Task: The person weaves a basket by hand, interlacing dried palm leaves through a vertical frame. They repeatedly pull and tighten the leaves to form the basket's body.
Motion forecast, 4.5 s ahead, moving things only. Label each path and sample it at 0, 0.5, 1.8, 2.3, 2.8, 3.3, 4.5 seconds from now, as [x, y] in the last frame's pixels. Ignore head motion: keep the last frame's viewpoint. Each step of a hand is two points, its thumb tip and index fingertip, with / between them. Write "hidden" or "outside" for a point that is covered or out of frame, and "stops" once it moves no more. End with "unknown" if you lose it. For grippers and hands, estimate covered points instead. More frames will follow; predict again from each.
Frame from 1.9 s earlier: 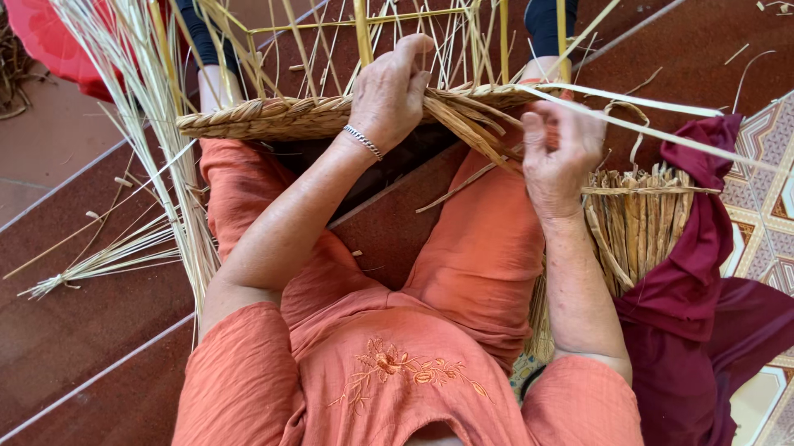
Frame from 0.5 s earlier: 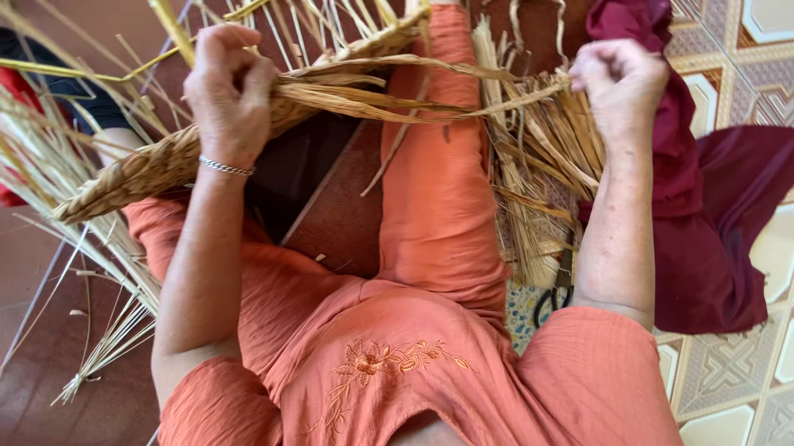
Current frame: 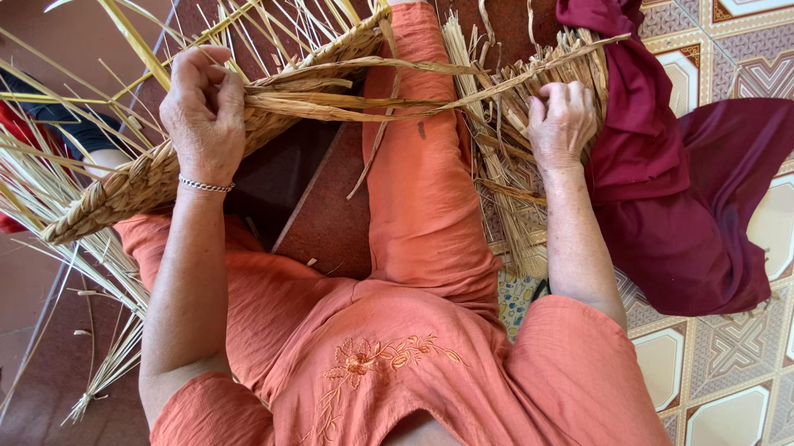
woven basket on yellow frame: [217, 124] [231, 121] [247, 114] [233, 122] [239, 117] [249, 116] [242, 111]
bunch of dried weaving leaves: [354, 94] [355, 94] [358, 80] [414, 28] [400, 45] [369, 76] [404, 26]
single dried palm leaf: hidden [659, 30] outside outside hidden hidden hidden
left hand: [229, 78]/[223, 62] [252, 80]/[241, 74] [287, 55]/[274, 27] [322, 102]/[309, 66] [300, 84]/[294, 69] [304, 42]/[266, 5] [360, 65]/[337, 47]
right hand: [535, 97]/[546, 93] [637, 31]/[623, 29] [344, 82]/[354, 70] [317, 30]/[320, 31] [331, 57]/[344, 38] [341, 60]/[352, 44] [354, 41]/[379, 36]

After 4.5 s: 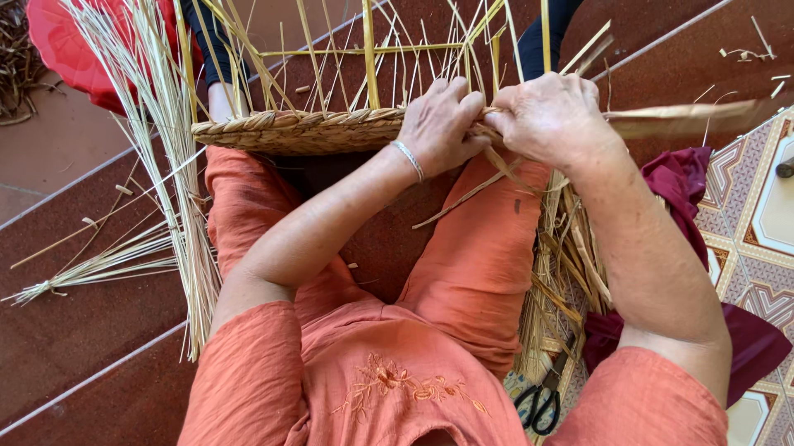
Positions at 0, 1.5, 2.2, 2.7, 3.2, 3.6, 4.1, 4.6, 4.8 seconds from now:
bunch of dried weaving leaves: [533, 126] [507, 131] [554, 120] [556, 126] [500, 159] [502, 138] [528, 122] [541, 119] [553, 116]
left hand: [480, 134]/[471, 113] [453, 92]/[453, 86] [489, 128]/[474, 111] [462, 113]/[465, 108] [465, 97]/[467, 46] [484, 88]/[474, 93] [473, 119]/[499, 91] [501, 137]/[483, 127] [497, 115]/[501, 93]
right hand: [493, 117]/[510, 123] [494, 134]/[506, 123] [533, 99]/[535, 98] [484, 99]/[504, 95] [499, 126]/[503, 123] [494, 151]/[507, 135] [544, 105]/[541, 106] [538, 83]/[548, 96] [540, 108]/[542, 105]

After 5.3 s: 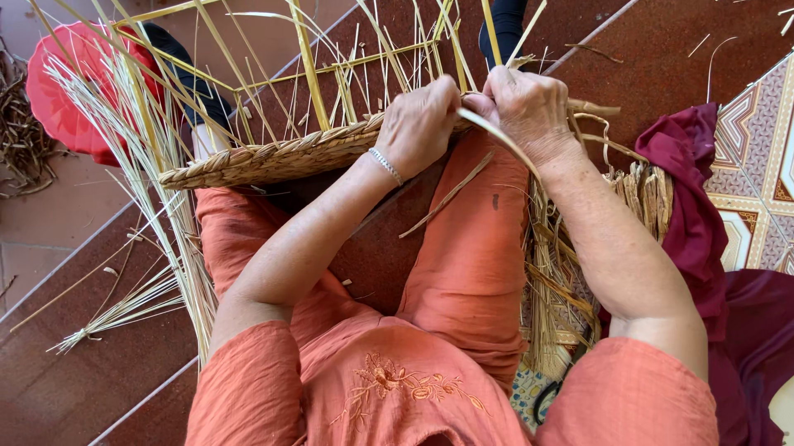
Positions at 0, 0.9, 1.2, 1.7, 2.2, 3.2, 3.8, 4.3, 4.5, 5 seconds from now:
woven basket on yellow frame: [330, 139] [325, 139] [324, 139] [325, 137] [321, 139] [324, 136] [329, 130] [330, 118] [329, 117] [319, 126]
bunch of dried weaving leaves: [533, 111] [504, 117] [554, 102] [547, 117] [543, 111] [512, 114] [524, 54] [524, 77] [510, 54] [499, 101]
left hand: [456, 106]/[444, 102] [461, 86]/[468, 81] [471, 118]/[480, 88] [494, 118]/[470, 110] [468, 100]/[467, 101] [476, 80]/[481, 68] [489, 80]/[484, 78] [493, 87]/[489, 62] [481, 68]/[479, 38] [484, 75]/[475, 76]
right hand: [471, 93]/[495, 93] [512, 135]/[520, 124] [513, 73]/[515, 68] [518, 79]/[539, 79] [485, 89]/[506, 93] [502, 135]/[509, 122] [547, 57]/[548, 59] [500, 79]/[488, 72] [496, 63]/[491, 67] [500, 68]/[496, 58]

